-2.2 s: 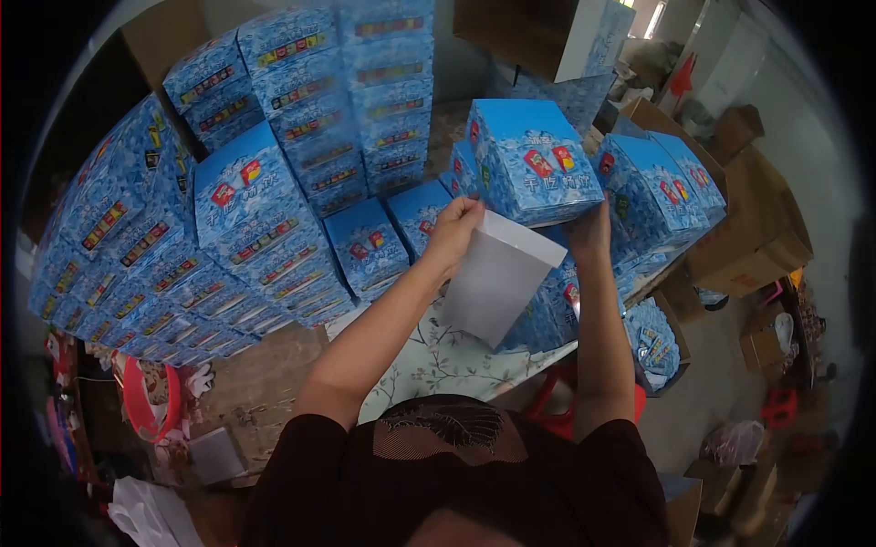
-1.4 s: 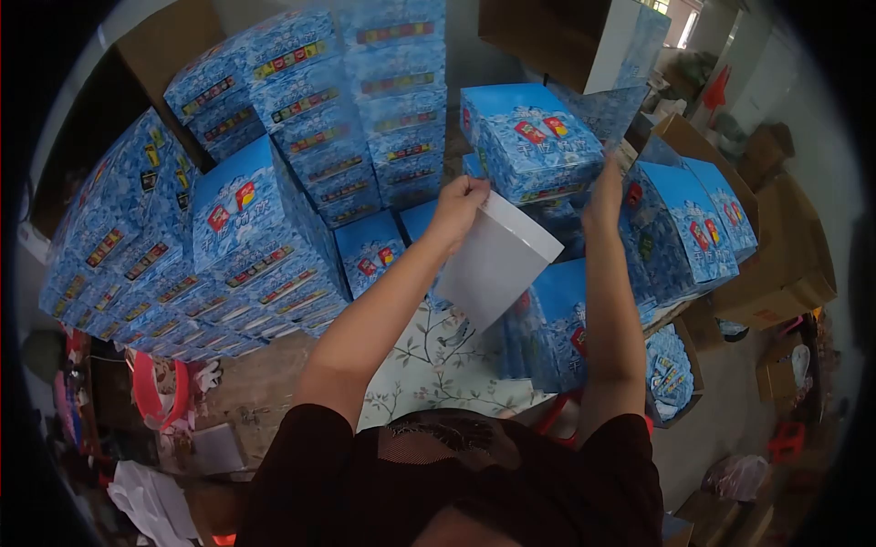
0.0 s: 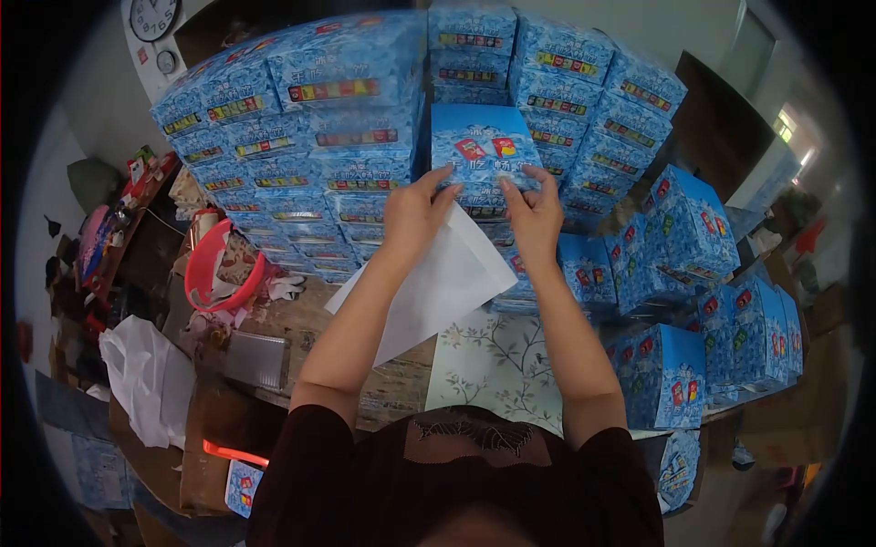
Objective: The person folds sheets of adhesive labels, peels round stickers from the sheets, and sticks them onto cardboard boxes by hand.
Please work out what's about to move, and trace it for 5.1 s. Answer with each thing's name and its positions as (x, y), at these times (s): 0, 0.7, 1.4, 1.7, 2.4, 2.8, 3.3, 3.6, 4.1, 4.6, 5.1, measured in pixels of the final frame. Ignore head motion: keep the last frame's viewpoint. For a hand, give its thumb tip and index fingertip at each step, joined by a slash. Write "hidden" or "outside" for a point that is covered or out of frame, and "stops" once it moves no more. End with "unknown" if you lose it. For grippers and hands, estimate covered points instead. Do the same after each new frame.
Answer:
white sticker sheet: (435, 280) (460, 317) (633, 422) (652, 369) (534, 306) (541, 327) (568, 325) (553, 338) (536, 355) (520, 341) (502, 355)
tall stack of blue printed boxes: (482, 161) (495, 178) (475, 201) stops
left hand: (459, 189)/(448, 167) (479, 232)/(453, 189) (677, 378)/(688, 355) (652, 284)/(653, 258) (511, 274)/(491, 220) (524, 286)/(517, 233) (548, 321)/(553, 310) (536, 332)/(545, 310) (529, 326)/(530, 305) (523, 308)/(522, 297) (509, 298)/(510, 299)
right hand: (508, 184)/(513, 181) (572, 183)/(554, 179) (743, 415)/(749, 406) (657, 389)/(631, 372) (578, 318)/(592, 277) (595, 308)/(600, 277) (586, 322)/(597, 302) (581, 318)/(576, 306) (566, 313)/(562, 305) (550, 308)/(555, 302) (540, 304)/(534, 291)

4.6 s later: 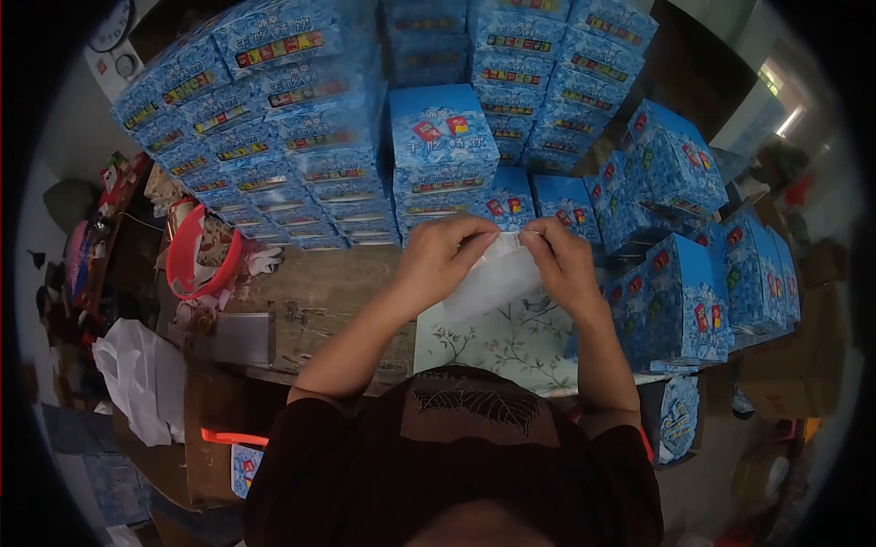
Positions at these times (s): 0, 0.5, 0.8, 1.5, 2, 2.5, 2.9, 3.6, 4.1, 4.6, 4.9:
white sticker sheet: (493, 278) (475, 295) (465, 287) (438, 243) (442, 246) (468, 240) (457, 264) (446, 259) (430, 256) (443, 260) (444, 260)
left hand: (492, 241)/(491, 231) (476, 233)/(479, 234) (462, 221)/(464, 231) (452, 191)/(453, 171) (452, 185)/(452, 168) (449, 205)/(449, 200) (443, 208)/(445, 210) (445, 215)/(448, 214) (425, 217)/(427, 195) (444, 224)/(443, 198) (443, 225)/(444, 200)
right hand: (523, 240)/(527, 234) (511, 237)/(502, 222) (497, 233)/(484, 216) (454, 154)/(453, 153) (450, 145)/(446, 134) (490, 189)/(488, 184) (478, 202)/(468, 195) (477, 216)/(468, 208) (458, 178)/(462, 174) (445, 184)/(445, 180) (451, 179)/(452, 173)

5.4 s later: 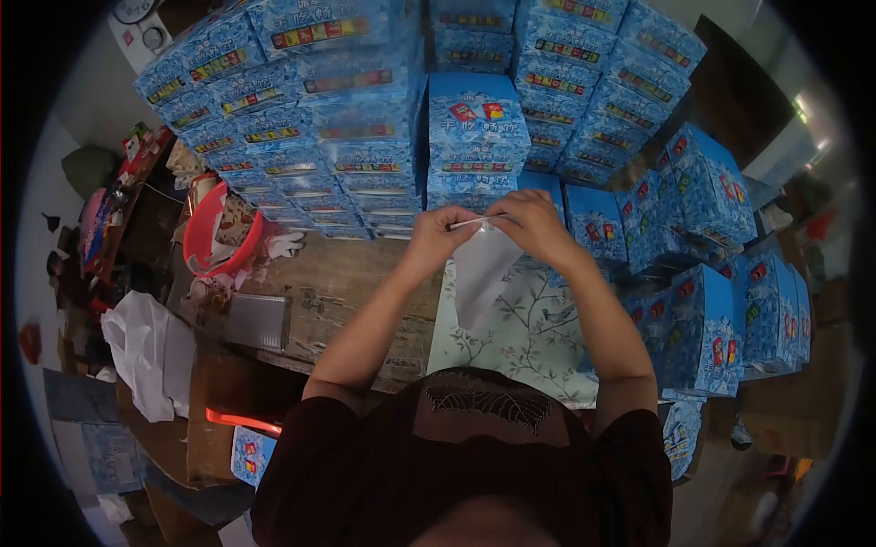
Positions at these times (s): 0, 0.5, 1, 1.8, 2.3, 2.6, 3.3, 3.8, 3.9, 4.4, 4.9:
white sticker sheet: (482, 267) (474, 270) (448, 270) (456, 279) (473, 274) (468, 284) (440, 285) (449, 269) (453, 272) (491, 289) (507, 338)
blue printed cardboard box: (545, 191) (545, 191) (545, 191) (545, 191) (545, 191) (545, 191) (545, 191) (545, 191) (545, 191) (540, 199) (545, 238)
left hand: (477, 226)/(479, 221) (462, 226)/(464, 222) (449, 236)/(457, 216) (462, 241)/(469, 223) (468, 234)/(470, 232) (465, 235)/(469, 237) (445, 235)/(443, 235) (445, 235)/(444, 236) (446, 245)/(445, 246) (506, 265)/(499, 243) (507, 305)/(507, 279)
right hand: (499, 222)/(497, 215) (489, 227)/(488, 223) (479, 209)/(482, 205) (476, 209)/(475, 203) (490, 238)/(490, 233) (489, 243)/(485, 236) (485, 238)/(485, 233) (488, 237)/(490, 234) (501, 252)/(503, 252) (557, 241)/(569, 227) (552, 281)/(575, 262)

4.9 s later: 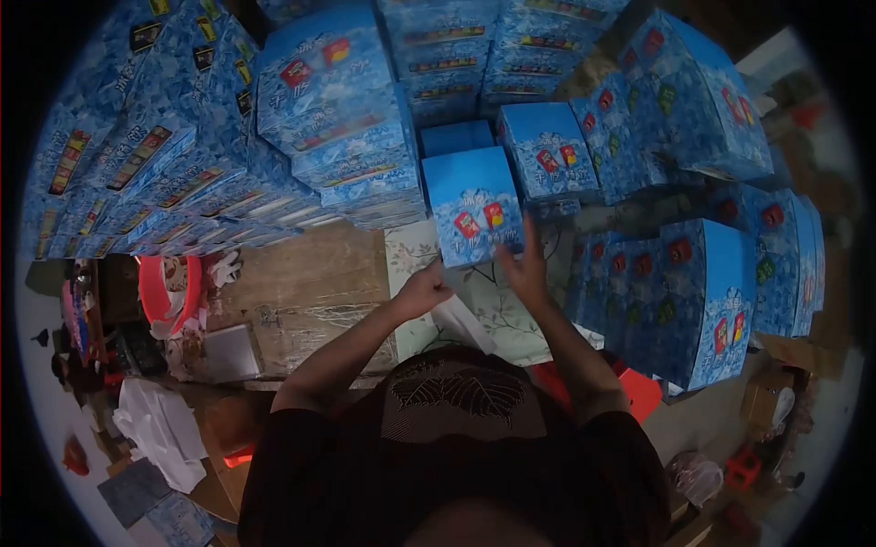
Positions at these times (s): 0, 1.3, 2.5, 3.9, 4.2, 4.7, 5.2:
white sticker sheet: (463, 323) (449, 296) (452, 280) (449, 271) (447, 273) (373, 246) (376, 254)
tall stack of blue printed boxes: (335, 103) (335, 103) (335, 103) (335, 103) (335, 103) (340, 100) (363, 101)
blue printed cardboard box: (474, 205) (529, 302) stops
left hand: (453, 285)/(448, 251) (465, 250)/(481, 229) (460, 231)/(467, 209) (463, 221)/(472, 201) (456, 230)/(466, 209) (352, 220)/(330, 196) (356, 201)/(346, 168)
right hand: (502, 246)/(527, 215) (479, 205)/(478, 202) (478, 203)/(477, 196) (468, 194)/(467, 189) (471, 181)/(472, 168) (419, 122)/(421, 127) (426, 116)/(429, 124)

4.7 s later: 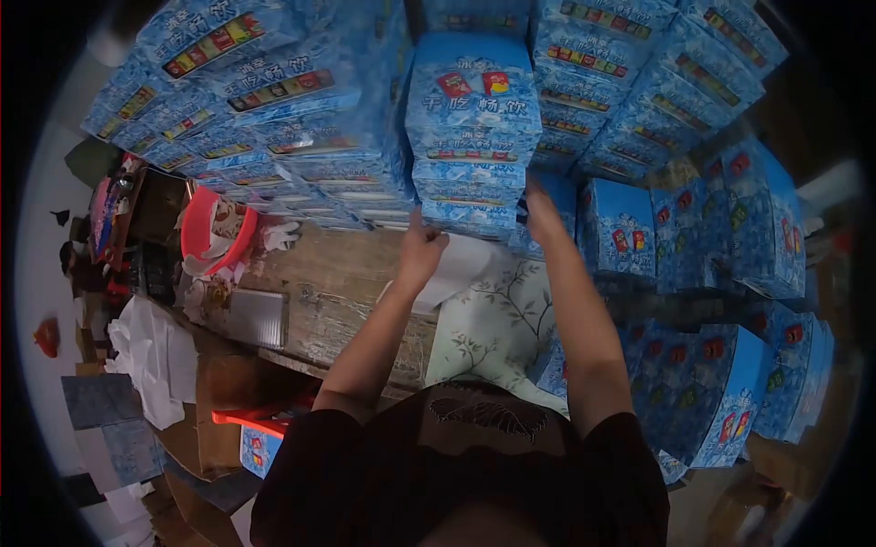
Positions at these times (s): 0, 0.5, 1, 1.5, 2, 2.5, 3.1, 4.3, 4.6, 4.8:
white sticker sheet: (454, 268) (452, 277) (465, 369) (503, 394) (496, 373) (430, 355) (445, 316) (430, 358) (435, 355) (424, 337)
tall stack of blue printed boxes: (474, 126) (493, 134) (537, 243) (626, 360) (638, 344) stops
left hand: (444, 239)/(428, 208) (452, 222)/(448, 187) (482, 338)/(486, 301) (533, 380)/(557, 348) (490, 335)/(502, 314) (423, 322)/(432, 304) (425, 376)/(434, 374) (401, 314)/(408, 282) (393, 314)/(398, 301) (379, 306)/(377, 288)
right hand: (528, 171)/(523, 175) (538, 168)/(532, 175) (570, 297)/(558, 284) (601, 431)/(605, 421) (562, 422)/(564, 417) (465, 349)/(475, 330) (519, 288)/(477, 281) (489, 339)/(487, 315) (484, 335)/(485, 323) (467, 330)/(472, 324)

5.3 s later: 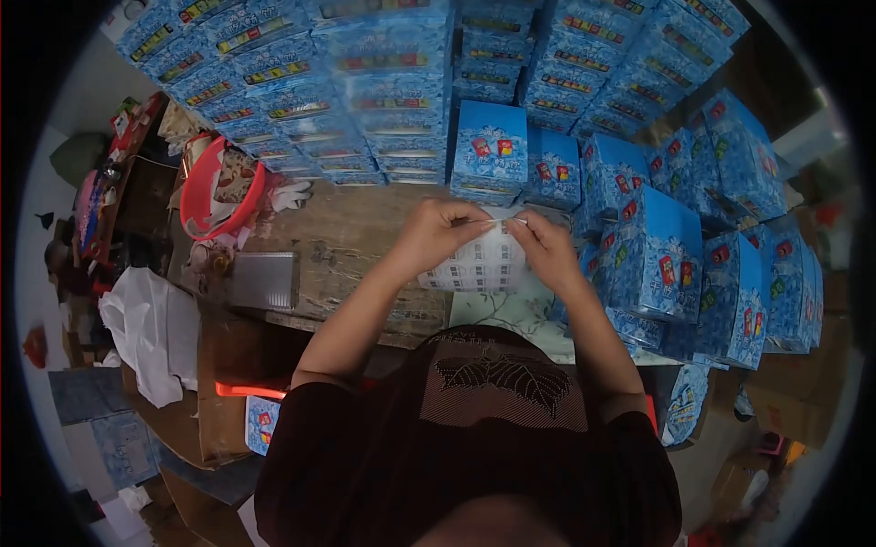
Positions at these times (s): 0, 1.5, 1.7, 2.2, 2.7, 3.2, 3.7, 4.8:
white sticker sheet: (479, 256) (449, 239) (455, 234) (467, 221) (467, 235) (461, 253) (463, 249) (427, 269)
short stack of blue printed boxes: (490, 150) (490, 150) (490, 150) (490, 150) (490, 150) (490, 150) (490, 150) (494, 203)
left hand: (485, 228)/(486, 220) (468, 198)/(476, 181) (474, 202)/(480, 182) (476, 206)/(475, 204) (468, 198)/(467, 180) (468, 218)/(478, 198) (458, 215)/(459, 202) (455, 239)/(463, 221)
right hand: (509, 227)/(507, 226) (495, 185)/(499, 200) (496, 191)/(495, 200) (497, 207)/(495, 200) (503, 185)/(507, 182) (489, 195)/(488, 199) (486, 197)/(492, 203) (532, 219)/(516, 214)

